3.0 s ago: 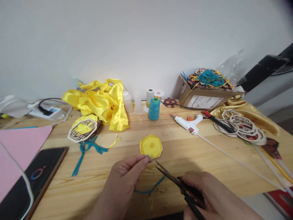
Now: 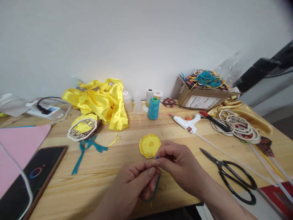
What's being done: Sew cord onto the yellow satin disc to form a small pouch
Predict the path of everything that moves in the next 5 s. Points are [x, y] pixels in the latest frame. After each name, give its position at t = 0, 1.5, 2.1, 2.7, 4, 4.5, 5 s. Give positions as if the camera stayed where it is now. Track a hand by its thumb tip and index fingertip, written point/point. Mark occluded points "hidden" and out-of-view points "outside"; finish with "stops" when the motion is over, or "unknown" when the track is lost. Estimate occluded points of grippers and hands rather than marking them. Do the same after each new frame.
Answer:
short teal cord: [150, 194] [152, 183] [152, 182] [153, 187] [168, 173] [165, 157] [157, 156]
left hand: [157, 166]/[163, 172] [155, 153]/[161, 159] [154, 151]/[160, 155] [161, 157]/[165, 171] [169, 159]/[173, 166] [163, 132]/[166, 133] [163, 128]/[161, 132]
right hand: [155, 159]/[157, 168] [157, 159]/[152, 165] [159, 160]/[152, 161] [156, 155]/[154, 159] [169, 195]/[163, 208] unknown

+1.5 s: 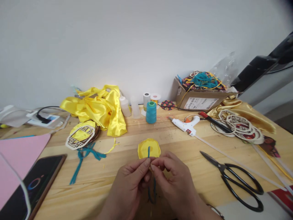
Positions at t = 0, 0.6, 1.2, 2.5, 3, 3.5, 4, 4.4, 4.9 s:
short teal cord: [150, 193] [149, 191] [150, 197] [164, 182] [163, 163] [154, 163] [144, 170] [137, 168] [127, 180]
left hand: [152, 160]/[159, 166] [152, 158]/[158, 161] [158, 164]/[163, 179] [165, 166]/[170, 174] [160, 138]/[163, 139] [159, 134]/[158, 138] [155, 134]/[153, 139] [143, 127]/[144, 133] [120, 132]/[140, 139]
right hand: [155, 166]/[150, 173] [156, 167]/[150, 168] [153, 162]/[151, 167] [165, 207]/outside unknown

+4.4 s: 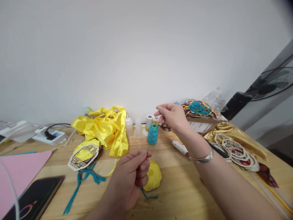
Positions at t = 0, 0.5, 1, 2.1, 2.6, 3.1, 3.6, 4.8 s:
short teal cord: [144, 193] [133, 208] [141, 219] outside outside outside outside outside
black scissors: [232, 201] [232, 201] [232, 201] [226, 202] [207, 207] [178, 215] [168, 205] [221, 202]
left hand: [150, 151]/[150, 157] [128, 155]/[145, 162] [136, 167]/[150, 165] [150, 182]/[150, 189] [149, 181]/[149, 188] [149, 183]/[149, 186] [154, 193]/[155, 193] [131, 169]/[145, 170]
right hand: [157, 107]/[156, 110] [177, 133]/[171, 126] [148, 187]/[148, 187] [228, 200]/[224, 191] unknown

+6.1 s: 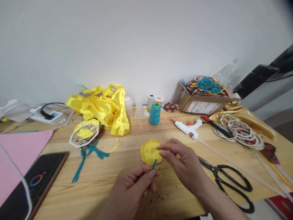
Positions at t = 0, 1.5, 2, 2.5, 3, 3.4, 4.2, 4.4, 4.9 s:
short teal cord: [147, 174] [138, 179] [145, 182] [150, 183] [149, 181] [147, 179] [174, 140] [182, 149] [158, 179]
left hand: [159, 171]/[160, 185] [146, 159]/[149, 163] [150, 156]/[157, 156] [152, 157]/[159, 151] [153, 156]/[159, 152] [154, 158]/[161, 153] [141, 154]/[142, 139] [160, 170]/[170, 189] [160, 160]/[166, 170]

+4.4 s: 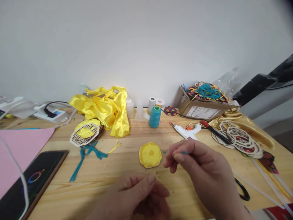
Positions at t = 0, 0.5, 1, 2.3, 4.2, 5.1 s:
short teal cord: [179, 153] [155, 182] [146, 192] [135, 196] [136, 196] [137, 198]
black scissors: [242, 189] [242, 189] [242, 189] hidden [175, 179] [179, 178]
left hand: [157, 173]/[166, 193] [158, 163]/[163, 173] [154, 159]/[157, 163] [149, 158]/[151, 165] [147, 160]/[152, 157] [149, 162]/[153, 163]

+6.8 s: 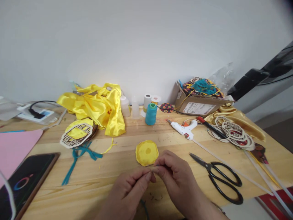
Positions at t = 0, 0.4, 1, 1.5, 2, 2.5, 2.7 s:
short teal cord: [143, 203] [133, 197] [132, 194] [132, 194] [125, 194] [120, 186] [138, 188]
left hand: [151, 174]/[157, 183] [141, 162]/[146, 169] [139, 161]/[144, 165] [138, 161]/[142, 166] [132, 162]/[138, 166] [124, 151]/[131, 153] [140, 152]/[147, 161]
right hand: [157, 165]/[157, 174] [189, 148]/[187, 152] [178, 156]/[181, 165] [172, 147]/[173, 157] [275, 13]/[186, 35] unknown

